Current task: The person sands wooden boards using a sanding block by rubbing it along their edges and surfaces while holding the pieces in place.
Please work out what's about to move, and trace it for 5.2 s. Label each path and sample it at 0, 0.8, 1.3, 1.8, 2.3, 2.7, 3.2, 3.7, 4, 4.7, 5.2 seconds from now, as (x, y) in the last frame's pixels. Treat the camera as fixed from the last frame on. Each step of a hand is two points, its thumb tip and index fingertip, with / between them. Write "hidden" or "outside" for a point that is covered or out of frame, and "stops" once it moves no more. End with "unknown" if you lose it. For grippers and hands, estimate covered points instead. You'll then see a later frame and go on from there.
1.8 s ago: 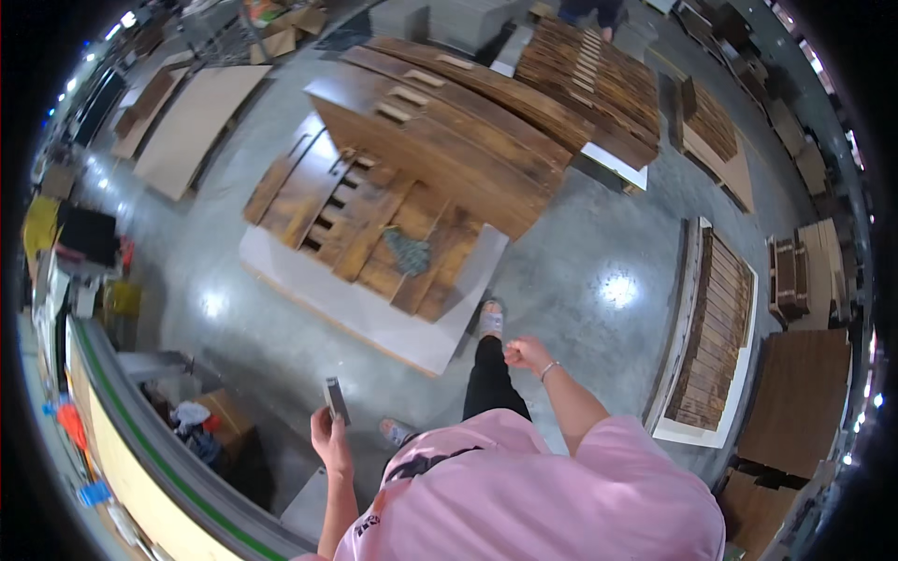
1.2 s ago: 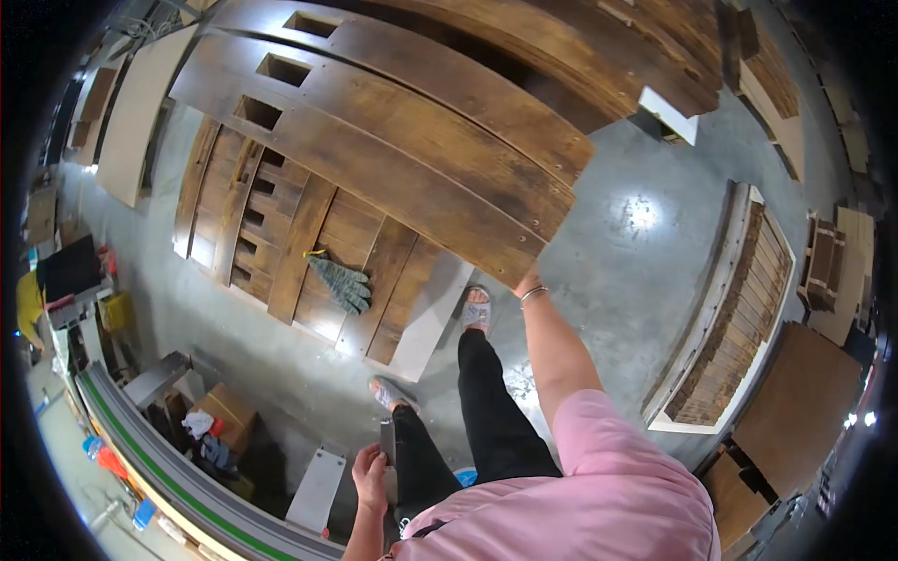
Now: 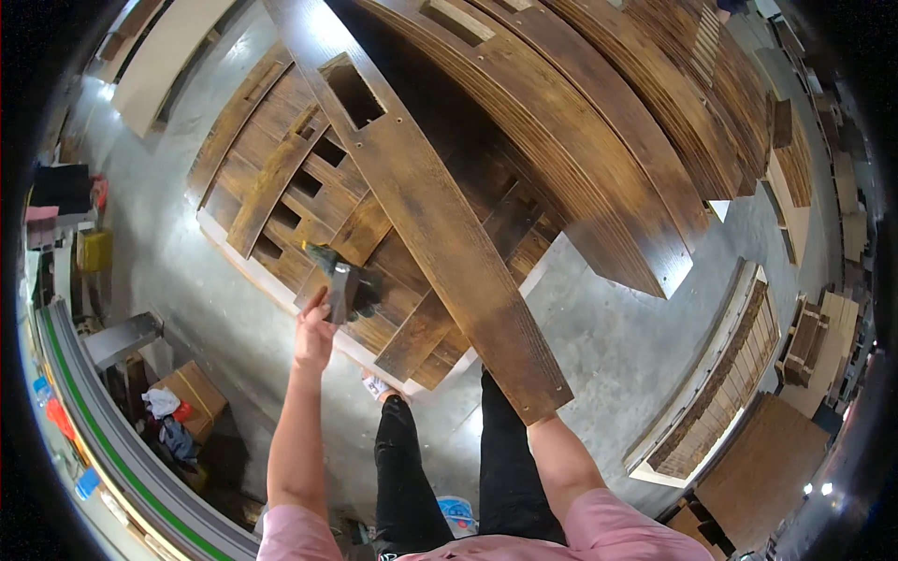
grey sanding block: (341, 292) (332, 236) (374, 168) (532, 198) (543, 196) (536, 190) (526, 191) (496, 218) (427, 292) (497, 441) (552, 486)
grey-green work glove: (351, 280) (260, 180) stops
stack of long slotted wooden boards: (428, 217) (431, 215) (441, 243) (436, 260) (438, 255) (441, 265) (436, 273) (463, 272) (486, 272) stops
left hand: (325, 308)/(329, 286) (318, 247)/(321, 229) (376, 217)/(347, 169) (518, 240)/(513, 187) (531, 237)/(529, 186) (525, 227)/(522, 179) (517, 223)/(514, 179) (478, 253)/(481, 207) (426, 332)/(402, 284) (481, 461)/(486, 445) (550, 503)/(539, 482)
right hand: (501, 344)/(494, 342) (508, 356)/(500, 354) (533, 367)/(525, 366) (551, 352)/(543, 351) (573, 354)/(565, 353) (583, 349)/(574, 348) (587, 346)/(578, 345) unknown

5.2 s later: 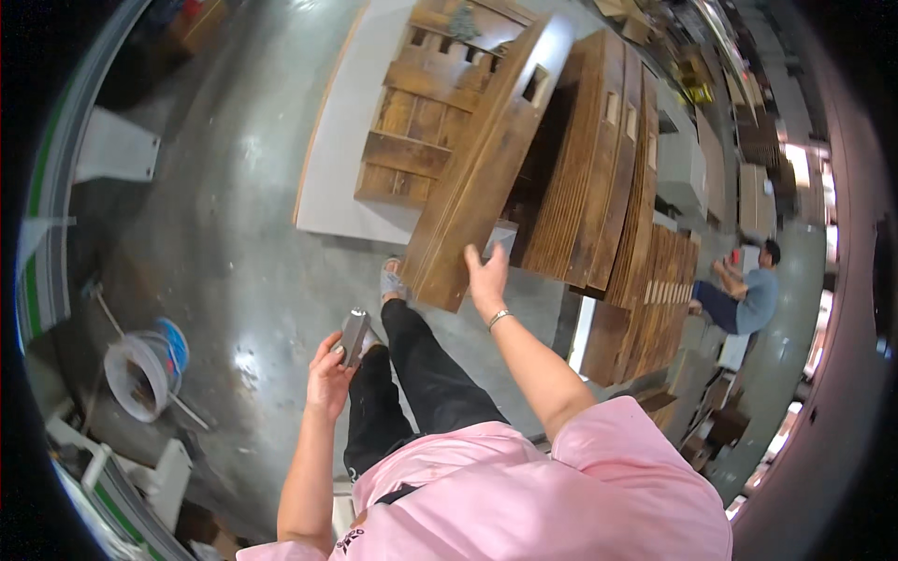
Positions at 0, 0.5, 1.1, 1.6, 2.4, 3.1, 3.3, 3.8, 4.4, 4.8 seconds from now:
grey sanding block: (352, 338) (404, 325) (434, 302) (420, 317) (427, 278) (410, 289) (411, 288) (413, 290) (415, 295) (414, 299)
left hand: (338, 349)/(340, 328) (407, 340)/(388, 325) (449, 320)/(423, 302) (429, 336)/(410, 312) (433, 300)/(406, 282) (422, 294)/(401, 286) (423, 293)/(401, 285) (422, 294)/(399, 284) (426, 303)/(403, 291) (423, 306)/(402, 296)
right hand: (466, 247)/(485, 241) (432, 254)/(440, 248) (433, 237)/(445, 238) (438, 233)/(446, 236) (444, 226)/(449, 224) (474, 306)/(421, 272) (479, 294)/(426, 274) (481, 287)/(428, 272) stops

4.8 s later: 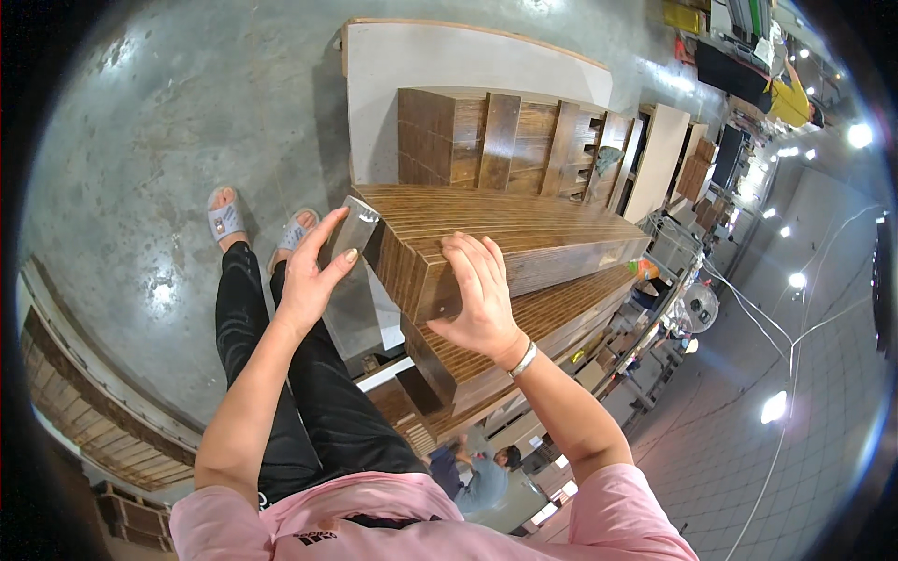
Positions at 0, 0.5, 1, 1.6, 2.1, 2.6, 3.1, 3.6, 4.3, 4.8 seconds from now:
grey sanding block: (352, 234) (347, 227) (420, 260) (324, 175) (411, 297) (388, 310) (365, 256) (387, 283) (323, 227) (332, 211)
left hand: (353, 255)/(343, 213) (355, 257)/(340, 210) (407, 275)/(410, 221) (331, 186)/(324, 166) (397, 322)/(402, 264) (399, 333)/(355, 282) (379, 276)/(338, 245) (415, 307)/(355, 262) (336, 237)/(314, 223) (347, 223)/(335, 217)
right hand: (434, 315)/(446, 246) (439, 295)/(459, 231) (472, 249)/(462, 245) (458, 249)/(450, 240) (462, 244)/(456, 240) (463, 225)/(461, 233) (462, 198)/(462, 209) (471, 199)/(464, 217) (469, 208)/(463, 225) (475, 212)/(468, 227)

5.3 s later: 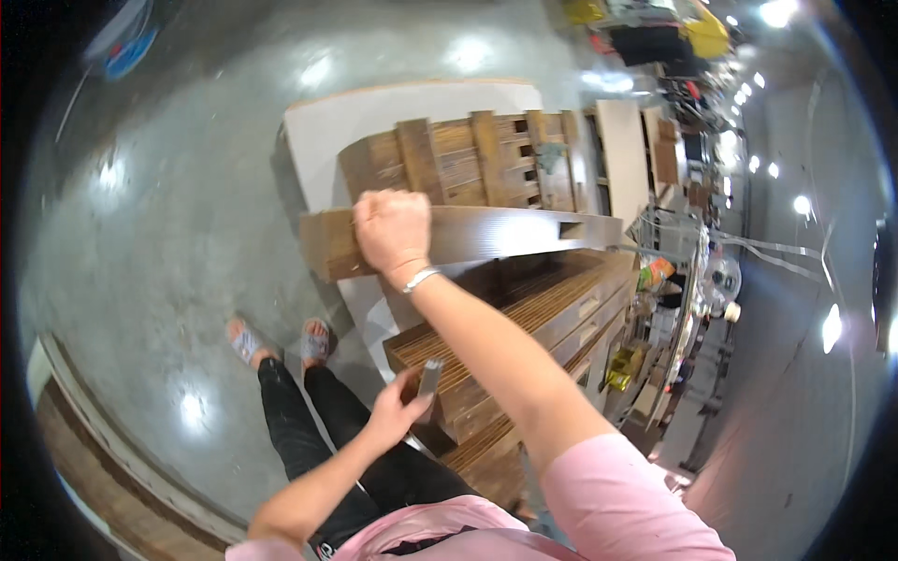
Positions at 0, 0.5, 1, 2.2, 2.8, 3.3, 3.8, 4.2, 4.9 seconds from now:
grey sanding block: (427, 384) (213, 391) (281, 441) (363, 335) (342, 320) (372, 364) (343, 336) (330, 320) (328, 316)
stack of long slotted wooden boards: (526, 316) (526, 316) (526, 316) (513, 328) (503, 334) (495, 336) (478, 329) stops
left hand: (424, 394)/(414, 366) (210, 386)/(212, 371) (283, 440)/(279, 427) (353, 329)/(368, 322) (328, 310)/(342, 308) (371, 383)/(356, 340) (354, 350)/(345, 325) (342, 334)/(334, 315) (333, 321)/(325, 307)
right hand: (366, 196)/(374, 215) (414, 277)/(431, 255) (420, 463)/(422, 457) (459, 346)/(463, 346) (435, 328)/(437, 337) (446, 332)/(448, 335) (448, 329)/(445, 335) stops

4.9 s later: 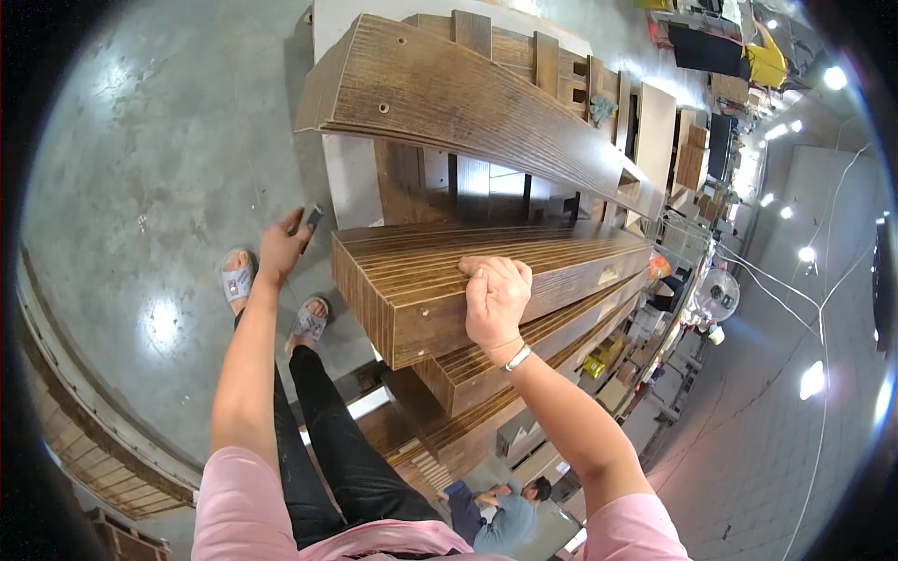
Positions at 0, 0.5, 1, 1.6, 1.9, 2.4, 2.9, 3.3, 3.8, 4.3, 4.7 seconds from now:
grey sanding block: (307, 227) (336, 291) (354, 307) (324, 276) (337, 273) (382, 351) (375, 319) (361, 313) (373, 309) (459, 416) (384, 388)
left hand: (311, 233)/(305, 216) (345, 303)/(320, 271) (372, 325)/(329, 298) (347, 283)/(321, 265) (344, 279)/(322, 260) (384, 362)/(363, 327) (391, 330)/(376, 307) (383, 318)/(373, 307) (374, 299)/(369, 291) (443, 438)/(446, 393) (389, 393)/(385, 372)
right hand: (475, 269)/(465, 272) (478, 248)/(474, 263) (494, 246)/(479, 254) (493, 247)/(477, 255) (495, 247)/(477, 257) (511, 263)/(507, 269) (496, 339)/(494, 331) (494, 341)/(492, 334) (501, 345)/(500, 337) (495, 341)/(496, 335) (493, 338)/(492, 334)

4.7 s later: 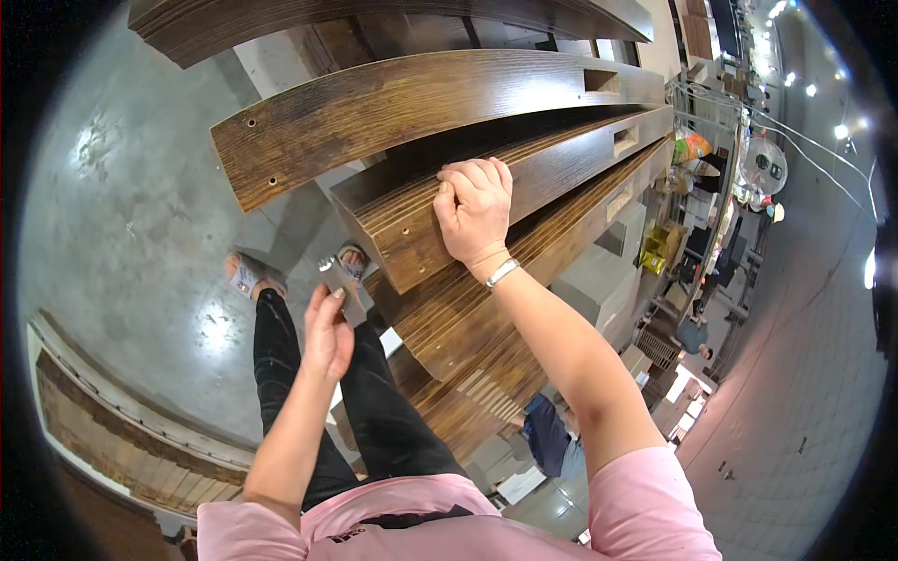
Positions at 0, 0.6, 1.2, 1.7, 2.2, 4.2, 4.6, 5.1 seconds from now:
grey sanding block: (341, 289) (334, 240) (364, 235) (350, 290) (419, 347) (423, 337) (427, 322) (410, 331)
left hand: (343, 292)/(343, 270) (342, 240)/(346, 236) (365, 236)/(362, 231) (354, 295)/(338, 271) (414, 357)/(391, 323) (430, 345)/(404, 331) (427, 328)/(406, 317) (415, 328)/(400, 315)
right hand: (445, 184)/(445, 180) (432, 176)/(436, 178) (459, 175)/(459, 178) (459, 172)/(460, 175) (449, 309)/(449, 295) (461, 300)/(457, 291) (464, 295)/(461, 284) (458, 291)/(455, 283)

